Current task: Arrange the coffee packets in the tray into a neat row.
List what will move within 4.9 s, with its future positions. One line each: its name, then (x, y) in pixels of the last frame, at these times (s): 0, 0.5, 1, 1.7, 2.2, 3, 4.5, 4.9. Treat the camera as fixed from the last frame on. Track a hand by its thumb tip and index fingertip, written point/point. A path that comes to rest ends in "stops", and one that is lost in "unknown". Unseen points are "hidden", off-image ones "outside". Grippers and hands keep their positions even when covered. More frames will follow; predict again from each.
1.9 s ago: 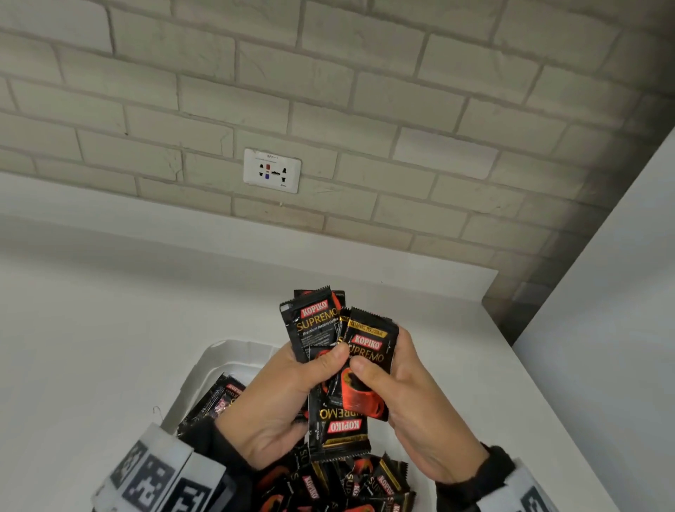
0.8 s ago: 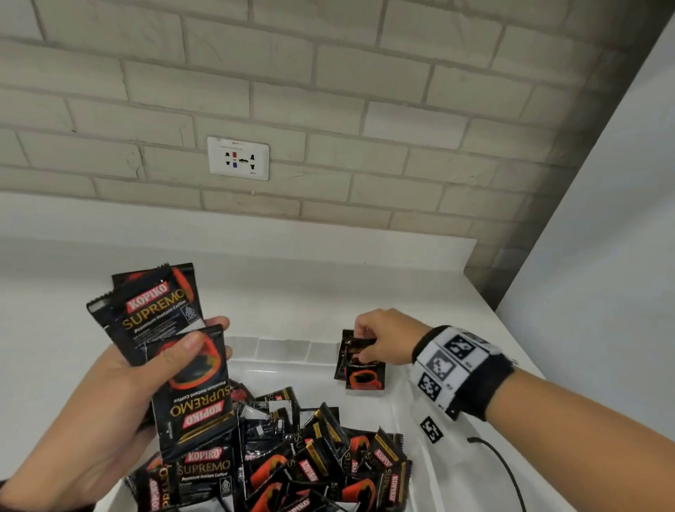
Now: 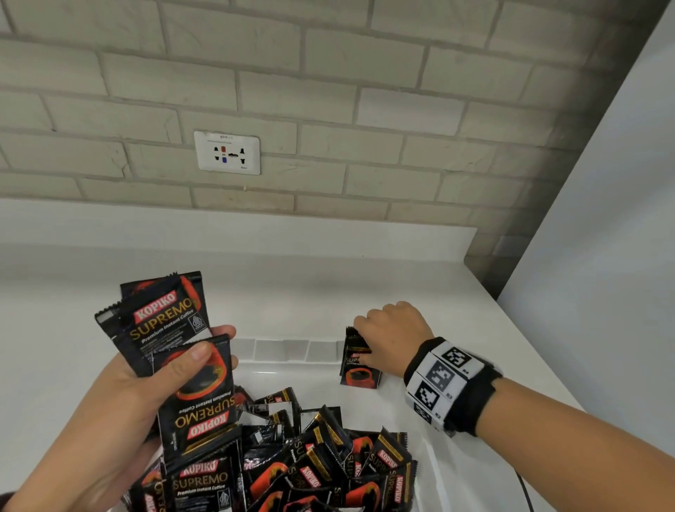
bunch of black coffee packets: (177, 354) (183, 361) (261, 314) (222, 352) (223, 355) (270, 343) (256, 341) (245, 347)
black Kopiko coffee packet: hidden hidden (297, 373) (377, 324) (363, 365) hidden (364, 379) hidden
black Kopiko coffee packet: hidden hidden hidden hidden hidden (306, 356) (363, 335) (368, 370)
left hand: (224, 387)/(230, 342) (230, 366)/(236, 340) (304, 324)/(315, 310) (232, 338)/(269, 340) (237, 342)/(267, 345) (316, 370)/(314, 340) (297, 362)/(296, 339) (272, 348)/(286, 342)
right hand: (355, 344)/(362, 328) (356, 344)/(356, 312) (287, 402)/(302, 380) (386, 319)/(385, 297) (362, 352)/(361, 339) (294, 360)/(305, 347) (361, 327)/(362, 312) (370, 355)/(370, 345)

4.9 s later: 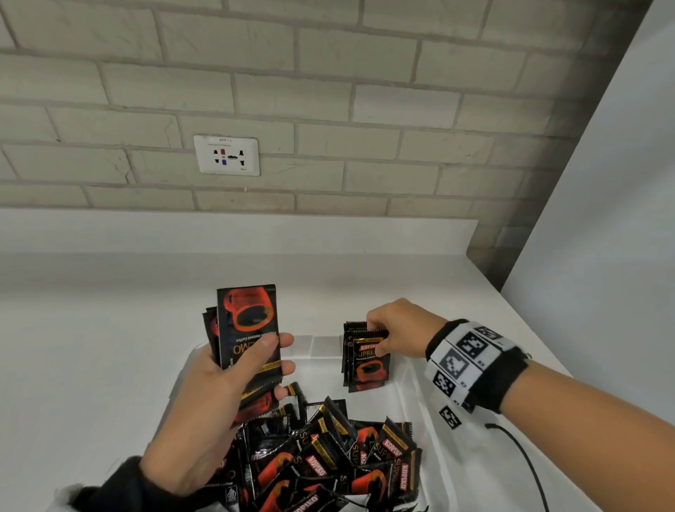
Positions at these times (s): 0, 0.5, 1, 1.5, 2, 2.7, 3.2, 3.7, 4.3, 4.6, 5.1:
bunch of black coffee packets: (248, 340) (251, 344) (276, 360) (277, 360) (280, 329) (251, 332) (227, 336) (235, 338) (292, 357) (288, 377) (251, 369)
black Kopiko coffee packet: (369, 360) (366, 363) (372, 388) (372, 388) (372, 388) (372, 388) hidden hidden hidden hidden hidden
black Kopiko coffee packet: hidden hidden (294, 358) (351, 335) (342, 329) (366, 351) (369, 374) (371, 380) (374, 391) (376, 399) (376, 399)
black Kopiko coffee packet: hidden hidden hidden hidden hidden hidden hidden hidden (335, 370) (382, 322) (381, 359)
left hand: (274, 341)/(288, 335) (278, 344)/(289, 334) (296, 348)/(299, 346) (307, 352)/(310, 340) (328, 338)/(324, 320) (298, 333)/(290, 317) (271, 336)/(275, 323) (274, 339)/(279, 323) (336, 373)/(331, 346) (310, 351)/(323, 342) (260, 326)/(285, 323)
right hand: (373, 348)/(373, 337) (369, 353)/(364, 327) (362, 326)/(365, 281) (359, 311)/(361, 299) (321, 376)/(334, 340) (372, 327)/(363, 318) (370, 342)/(359, 338) (372, 343)/(365, 333) (325, 398)/(330, 376) (380, 342)/(386, 330) (380, 353)/(369, 335)

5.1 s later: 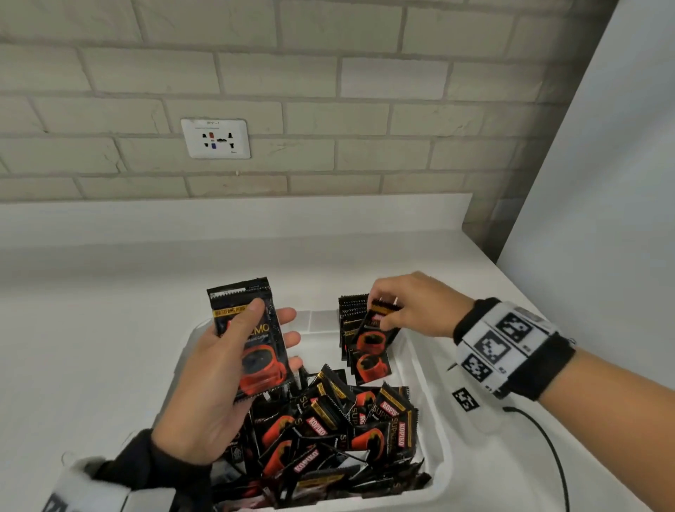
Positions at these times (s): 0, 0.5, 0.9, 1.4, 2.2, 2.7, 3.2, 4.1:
bunch of black coffee packets: (249, 338) (245, 341) (251, 339) (260, 339) (279, 320) (309, 318) (309, 322) (361, 315)
black Kopiko coffee packet: (377, 327) (360, 339) (363, 345) (365, 353) (367, 358) (367, 358) (367, 358) hidden
black Kopiko coffee packet: hidden hidden hidden hidden (344, 302) (387, 302) (387, 305) (366, 325)
left hand: (255, 297)/(280, 295) (251, 303)/(275, 302) (255, 300)/(282, 302) (257, 310)/(284, 299) (283, 293)/(316, 298) (319, 339)/(308, 287) (318, 314)/(324, 304) (361, 304)/(373, 272)
right hand: (375, 321)/(364, 306) (360, 322)/(352, 317) (365, 334)/(348, 308) (364, 326)/(357, 286) (353, 286)/(365, 283) (399, 280)/(394, 272) (385, 278)/(379, 279) (362, 311)/(364, 292)

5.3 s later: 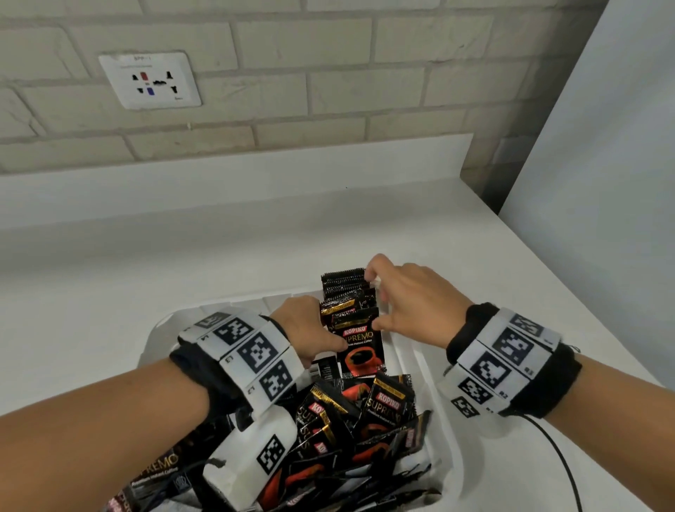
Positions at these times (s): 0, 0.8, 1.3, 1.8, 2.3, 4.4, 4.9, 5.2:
black Kopiko coffee packet: (359, 346) (355, 332) (355, 323) (363, 279) (359, 291) (362, 297) stops
loose pile of coffee packets: (327, 443) (327, 443) (327, 443) (327, 443) (327, 443) (274, 374) (276, 375) (262, 376)
left hand: (348, 337)/(328, 328) (348, 329)/(339, 332) (356, 339)/(349, 328) (359, 299)/(350, 287) (334, 284)/(321, 252) unknown
right hand: (364, 318)/(364, 280) (373, 342)/(365, 353) (366, 341)/(346, 344) (374, 298)/(357, 299) (383, 296)/(369, 308) (381, 394)/(350, 329) (398, 374)/(375, 340) (401, 361)/(386, 345)

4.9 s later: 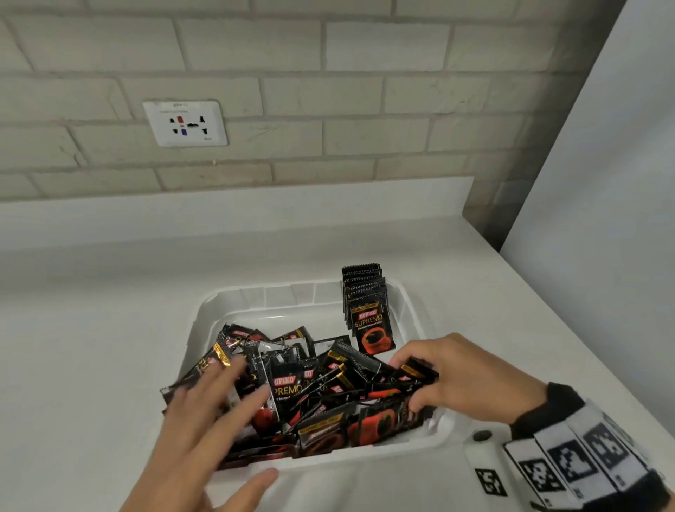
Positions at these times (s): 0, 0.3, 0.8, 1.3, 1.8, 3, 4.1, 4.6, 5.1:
thick bunch of black coffee packets: (390, 396) (394, 394) (407, 359) (386, 335) (325, 358) (322, 345) (286, 403) (311, 375) (323, 358)
loose pile of coffee packets: (287, 396) (274, 394) (292, 417) stops
left hand: (284, 463)/(277, 375) (322, 436)/(343, 390) (316, 456)/(322, 382) (346, 453)/(287, 288) (330, 327)/(288, 271) (334, 326)/(315, 298) (313, 469)/(354, 400) unknown
right hand: (400, 403)/(379, 368) (404, 390)/(390, 373) (430, 360)/(421, 350) (405, 366)/(387, 339) (344, 368)/(360, 306) (329, 361)/(364, 282) (298, 337)/(304, 256) (243, 415)/(280, 304) (286, 326)/(301, 268)

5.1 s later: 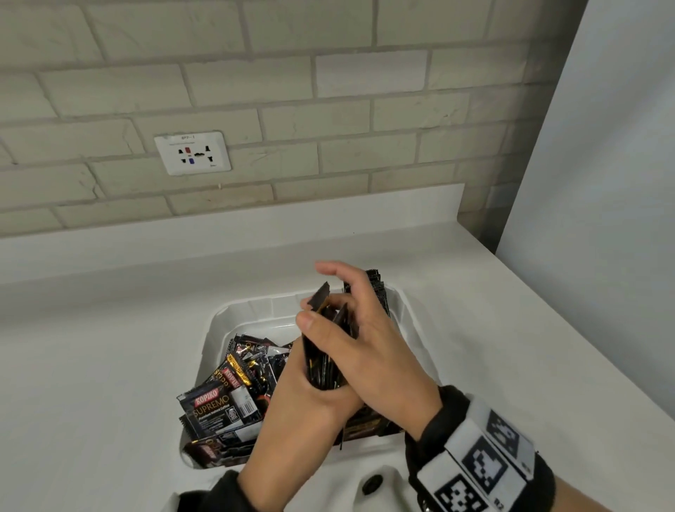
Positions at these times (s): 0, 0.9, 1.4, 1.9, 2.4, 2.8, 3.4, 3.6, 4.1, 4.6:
thick bunch of black coffee packets: (325, 348) (287, 352) (277, 349) (277, 340) (289, 339) (279, 326) (221, 334) (224, 332) (257, 341) (302, 335)
few black Kopiko coffee packets: hidden hidden (351, 328) (333, 351) (341, 347) (359, 310) (370, 323) (369, 322) (372, 333) hidden
left hand: (372, 383)/(360, 325) (317, 351)/(333, 338) (294, 327)/(308, 335) (324, 359)/(334, 336) (331, 365)/(326, 334) (317, 343)/(315, 320) (254, 345)/(264, 312) (253, 350)/(268, 309) (277, 337)/(297, 321) (325, 327)/(337, 316)
right hand: (290, 320)/(301, 270) (306, 327)/(327, 299) (354, 301)/(356, 294) (328, 325)/(321, 310) (334, 324)/(332, 308) (358, 306)/(336, 275) (366, 320)/(357, 312) (362, 312)/(355, 303) (357, 302)/(356, 275) (315, 350)/(319, 329)

